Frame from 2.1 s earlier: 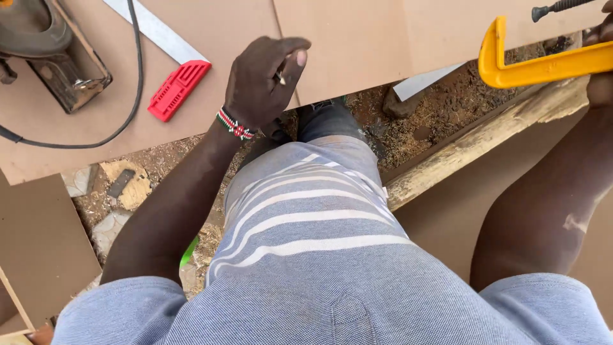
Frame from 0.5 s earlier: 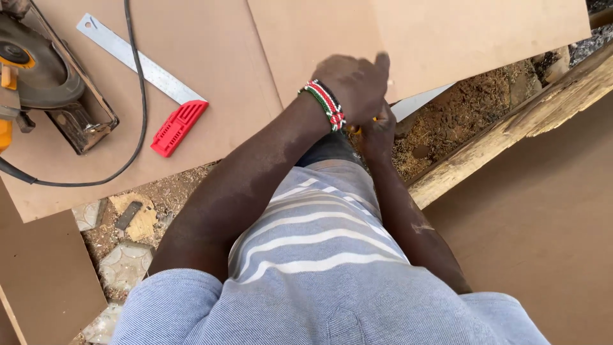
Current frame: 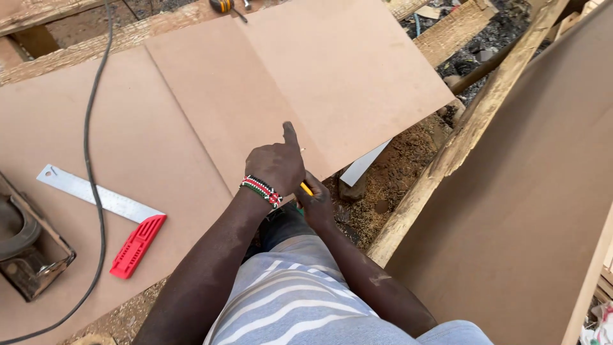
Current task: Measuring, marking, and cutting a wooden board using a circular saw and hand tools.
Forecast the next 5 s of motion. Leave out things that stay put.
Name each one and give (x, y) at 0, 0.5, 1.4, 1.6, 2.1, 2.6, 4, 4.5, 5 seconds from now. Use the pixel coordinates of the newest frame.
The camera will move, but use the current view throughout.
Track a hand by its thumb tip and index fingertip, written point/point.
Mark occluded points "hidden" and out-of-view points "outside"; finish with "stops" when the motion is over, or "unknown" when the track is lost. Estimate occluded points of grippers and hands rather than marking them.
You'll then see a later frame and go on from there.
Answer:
yellow C-clamp: (306, 189) (297, 174) (300, 185) (304, 188) (300, 186) (303, 181) stops
try square with red handle: (129, 211) (129, 211) (129, 211) (129, 211) (129, 211) (129, 211) (266, 79) (292, 56) (292, 56)
orange circular saw: (19, 235) (19, 235) hidden hidden hidden hidden outside outside outside
left hand: (296, 170)/(287, 133) (315, 200)/(328, 186) (288, 133)/(295, 142) (325, 148)/(326, 160) (294, 135)/(303, 139) (106, 183)/(126, 193) outside/(18, 308) unknown
right hand: (296, 186)/(299, 169) (296, 189)/(295, 174) (290, 192)/(289, 174) (292, 193)/(289, 176) (294, 204)/(296, 174) (222, 255)/(249, 256) (273, 84)/(271, 85) (285, 69)/(285, 72) outside

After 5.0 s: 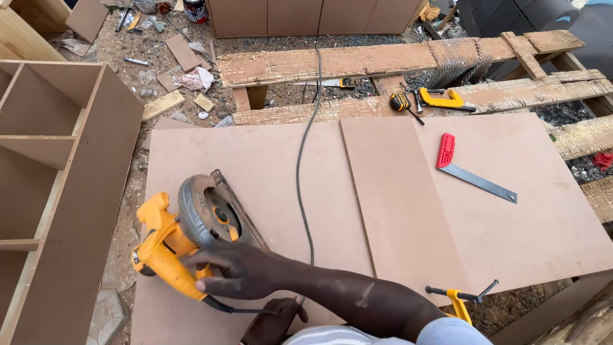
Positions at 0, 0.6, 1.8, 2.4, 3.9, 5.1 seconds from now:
orange circular saw: (190, 235) (178, 263) (380, 343) outside outside outside
black power cord: (298, 182) (298, 182) (303, 185) (229, 245) (320, 234) (320, 234)
left hand: (274, 340)/(277, 344) (300, 313)/(292, 321) (311, 196)/(297, 188) (237, 297)/(213, 284) (325, 308)/(316, 289) (333, 314)/(321, 306)
right hand: (204, 282)/(194, 260) (169, 278)/(172, 268) outside/(370, 340) outside outside outside

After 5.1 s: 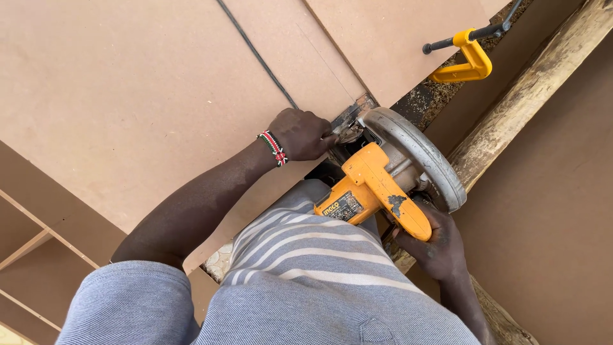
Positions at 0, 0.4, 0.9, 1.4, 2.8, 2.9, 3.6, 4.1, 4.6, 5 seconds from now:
left hand: (334, 142)/(319, 140) (337, 131)/(325, 150) (336, 138)/(317, 137) (330, 139)/(329, 160) (338, 128)/(325, 138) (336, 128)/(329, 146) (334, 127)/(318, 137) (338, 134)/(326, 135) (338, 137)/(333, 130) (336, 134)/(328, 122)

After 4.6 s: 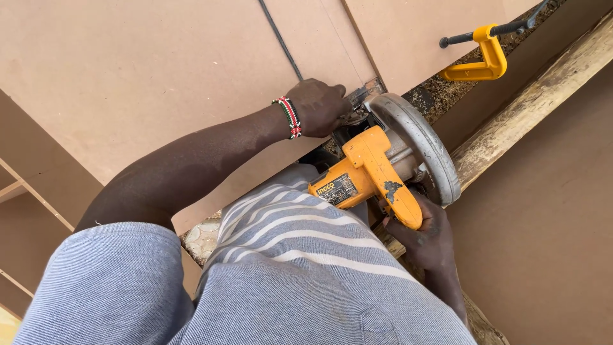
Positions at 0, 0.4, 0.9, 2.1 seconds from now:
left hand: (342, 121)/(338, 114) (340, 118)/(334, 106) (342, 108)/(330, 113) (339, 113)/(331, 105)

